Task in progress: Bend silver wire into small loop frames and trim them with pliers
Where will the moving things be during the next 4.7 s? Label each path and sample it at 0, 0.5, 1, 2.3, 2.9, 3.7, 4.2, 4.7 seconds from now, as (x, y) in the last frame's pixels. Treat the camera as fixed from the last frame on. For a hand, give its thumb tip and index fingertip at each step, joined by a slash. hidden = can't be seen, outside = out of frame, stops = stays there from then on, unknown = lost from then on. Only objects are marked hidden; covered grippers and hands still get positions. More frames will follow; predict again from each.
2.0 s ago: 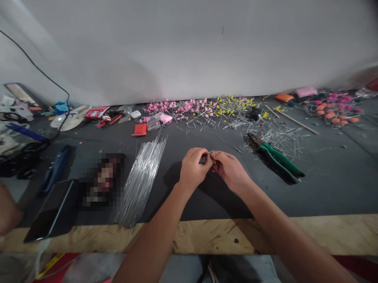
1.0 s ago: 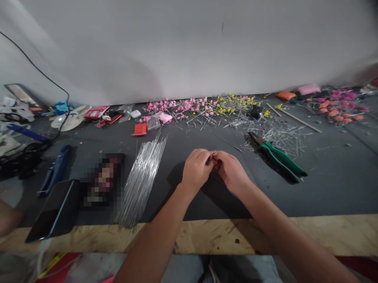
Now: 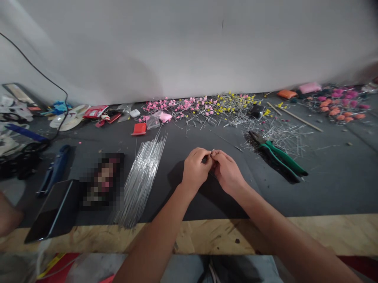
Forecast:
left hand: (209, 157)/(213, 157) (203, 151)/(204, 149) (206, 150)/(206, 148) (206, 151)/(206, 150) (206, 151)/(206, 149) (202, 153)/(204, 152) (207, 153)/(208, 153) (206, 151)/(204, 151)
right hand: (212, 157)/(215, 159) (214, 150)/(215, 155) (210, 153)/(208, 153) (211, 155)/(209, 159) (210, 155)/(210, 159) (209, 157)/(208, 161) (209, 159)/(208, 162) (213, 152)/(215, 147)

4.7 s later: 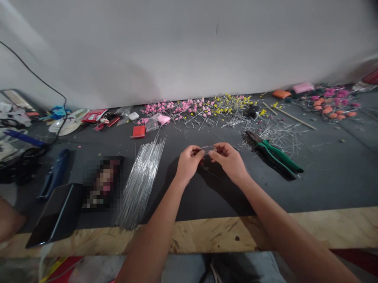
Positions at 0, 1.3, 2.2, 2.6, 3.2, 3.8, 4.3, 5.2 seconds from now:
smartphone in patterned black case: (104, 183) (104, 183) (107, 180) (89, 179) (102, 175) (112, 171) (108, 175) (108, 175)
left hand: (205, 151)/(203, 151) (206, 151)/(204, 149) (119, 188)/(101, 180) (76, 177)/(94, 169) (98, 181)/(97, 176) (123, 172)/(115, 168) (204, 149)/(204, 143) (198, 147)/(198, 145)
right hand: (211, 152)/(213, 148) (208, 154)/(207, 157) (212, 151)/(212, 154) (212, 152)/(212, 154) (212, 152)/(211, 154) (211, 152)/(209, 155) (208, 155)/(207, 157) (208, 154)/(206, 156)

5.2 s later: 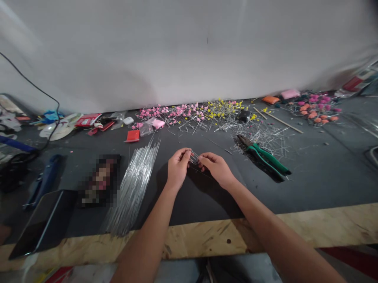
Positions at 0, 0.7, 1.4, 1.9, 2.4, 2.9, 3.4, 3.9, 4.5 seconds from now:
left hand: (190, 152)/(191, 150) (188, 152)/(190, 152) (196, 158)/(197, 155) (199, 159)/(202, 155) (197, 158)/(199, 159) (194, 159)/(197, 158) (195, 159)/(197, 158) (195, 160)/(198, 159) (197, 161)/(199, 162)
right hand: (200, 158)/(198, 161) (197, 162)/(197, 161) (205, 154)/(203, 152) (202, 157)/(199, 156) stops

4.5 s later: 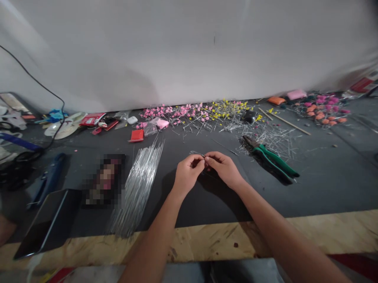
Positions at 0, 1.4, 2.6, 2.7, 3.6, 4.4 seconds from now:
looped silver wire frame: (198, 155) (199, 154) (203, 154) (204, 154) (207, 157) (204, 158)
left hand: (204, 162)/(205, 162) (204, 163)/(208, 163) (207, 159)/(196, 145) (206, 159)/(197, 147) (204, 158)/(202, 156) (205, 159)/(204, 155)
right hand: (206, 159)/(203, 158) (207, 160)/(204, 160) (210, 158)/(207, 158) (210, 158)/(207, 158) (214, 150)/(211, 152) (206, 160)/(202, 158)

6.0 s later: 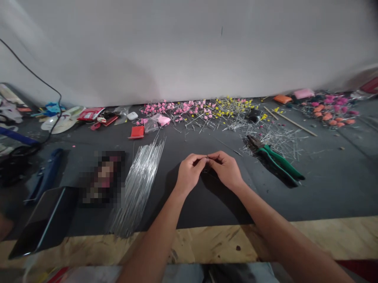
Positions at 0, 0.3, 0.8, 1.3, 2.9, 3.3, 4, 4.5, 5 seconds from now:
looped silver wire frame: (207, 159) (207, 158) (209, 159) (209, 157) (210, 161) (222, 172) (204, 160) (198, 158) (198, 157)
green-handled pliers: (273, 158) (273, 158) (273, 158) (273, 158) (258, 194) (236, 171) (222, 161) (232, 155) (224, 154)
left hand: (206, 159)/(208, 158) (206, 159)/(208, 157) (207, 160)/(209, 156) (210, 161)/(209, 157) (210, 163)/(207, 162) (221, 173)/(217, 172) (205, 158)/(205, 160) (199, 155)/(196, 156) (202, 158)/(198, 152)
right hand: (207, 160)/(207, 159) (208, 159)/(207, 158) (211, 158)/(209, 154) (213, 157)/(212, 154) (261, 201)/(249, 189) (231, 178)/(230, 177) (219, 163)/(217, 162) (229, 162)/(227, 161) (222, 163)/(222, 164)

